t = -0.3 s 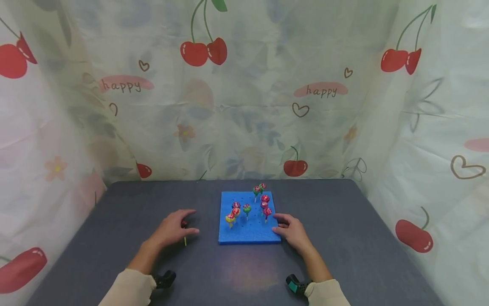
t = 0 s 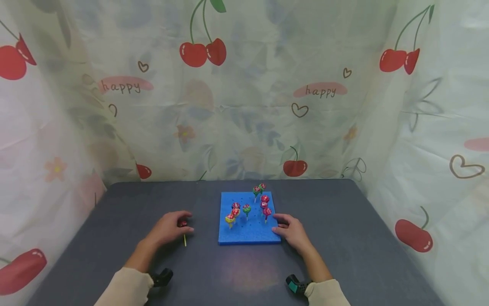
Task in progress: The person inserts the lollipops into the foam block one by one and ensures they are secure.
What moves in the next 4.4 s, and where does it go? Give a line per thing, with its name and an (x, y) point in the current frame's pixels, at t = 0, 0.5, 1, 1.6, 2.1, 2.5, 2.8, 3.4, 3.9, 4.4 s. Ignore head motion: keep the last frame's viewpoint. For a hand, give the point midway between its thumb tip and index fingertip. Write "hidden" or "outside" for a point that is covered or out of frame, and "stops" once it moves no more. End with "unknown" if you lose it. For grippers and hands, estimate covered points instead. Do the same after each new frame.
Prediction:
red lollipop with yellow stick: (184, 229) (184, 229) (184, 227) (190, 220) (199, 210) (214, 204) (225, 202) (238, 210) (240, 213) (241, 216)
left hand: (195, 219) (191, 219) (190, 217) (194, 210) (203, 201) (217, 196) (226, 197) (242, 206) (243, 209) (245, 212)

